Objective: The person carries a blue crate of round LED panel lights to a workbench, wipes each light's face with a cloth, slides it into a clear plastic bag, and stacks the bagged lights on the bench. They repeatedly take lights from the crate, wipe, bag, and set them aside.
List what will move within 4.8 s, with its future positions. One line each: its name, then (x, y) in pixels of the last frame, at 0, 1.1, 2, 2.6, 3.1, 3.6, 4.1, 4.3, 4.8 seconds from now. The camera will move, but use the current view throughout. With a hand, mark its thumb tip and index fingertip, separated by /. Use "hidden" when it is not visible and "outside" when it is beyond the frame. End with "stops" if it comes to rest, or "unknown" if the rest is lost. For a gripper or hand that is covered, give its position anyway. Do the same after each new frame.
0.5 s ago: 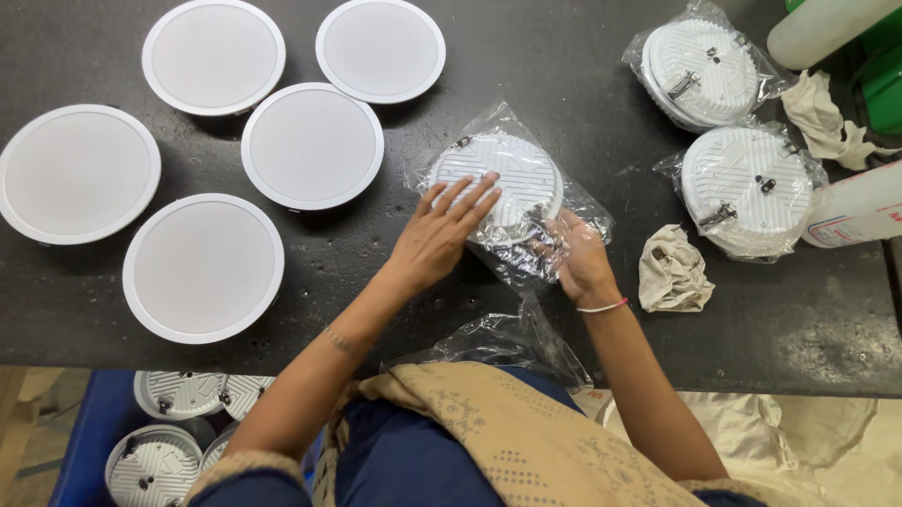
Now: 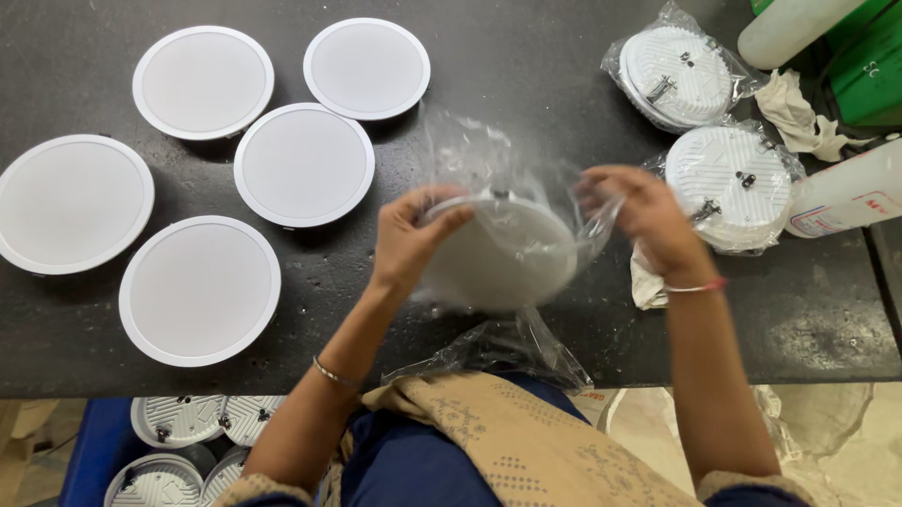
round white LED panel light: (500, 253) (470, 305) (488, 325) (604, 146) (736, 125) (723, 122) stops
clear plastic bag: (510, 197) (490, 291) (495, 318) (608, 138) (736, 127) (723, 126) stops
clear plastic bag: (496, 352) (496, 352) (496, 352) (496, 352) (496, 352) (516, 341) (430, 234) (413, 219) (434, 210)
left hand: (468, 217)/(466, 203) (546, 324)/(504, 255) (469, 272)/(493, 265) (366, 256)/(339, 197) (461, 331)/(461, 279) (475, 323)/(472, 323) (405, 289)/(413, 287) (432, 302)/(404, 279) (471, 319)/(463, 277)
right hand: (600, 186)/(585, 175) (505, 240)/(491, 243) (501, 252)/(494, 256) (691, 167)/(698, 164) (751, 168)/(739, 160) (565, 310)/(557, 306) (470, 177)/(465, 166) (379, 240)/(372, 231) (326, 214)/(308, 188)

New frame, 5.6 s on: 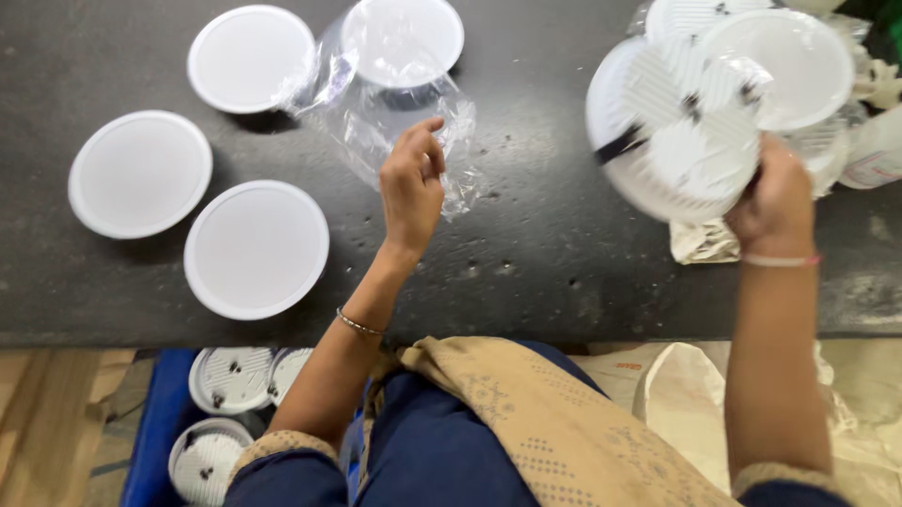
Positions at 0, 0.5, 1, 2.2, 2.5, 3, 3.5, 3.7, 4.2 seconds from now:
round white LED panel light: (674, 130) (638, 158) (613, 162) (572, 197) (517, 217) (502, 202) (504, 190) (521, 209) (526, 275)
clear plastic bag: (388, 113) (480, 112) (475, 137) (425, 169) (419, 182) (508, 207) (521, 200) (546, 182) (538, 243)
left hand: (425, 157)/(430, 159) (428, 147)/(462, 89) (456, 204)/(490, 153) (482, 200)/(494, 142) (505, 227)/(510, 165) (596, 305)/(649, 241) (496, 222)/(513, 192) (495, 218)/(495, 192) (520, 228)/(513, 222)
right hand: (740, 139)/(723, 124) (663, 191)/(646, 164) (531, 189)/(535, 134) (654, 209)/(637, 201) (581, 246)/(566, 225) (542, 252)/(543, 223) (586, 260)/(553, 239) (702, 178)/(677, 170) (557, 244)/(537, 228)

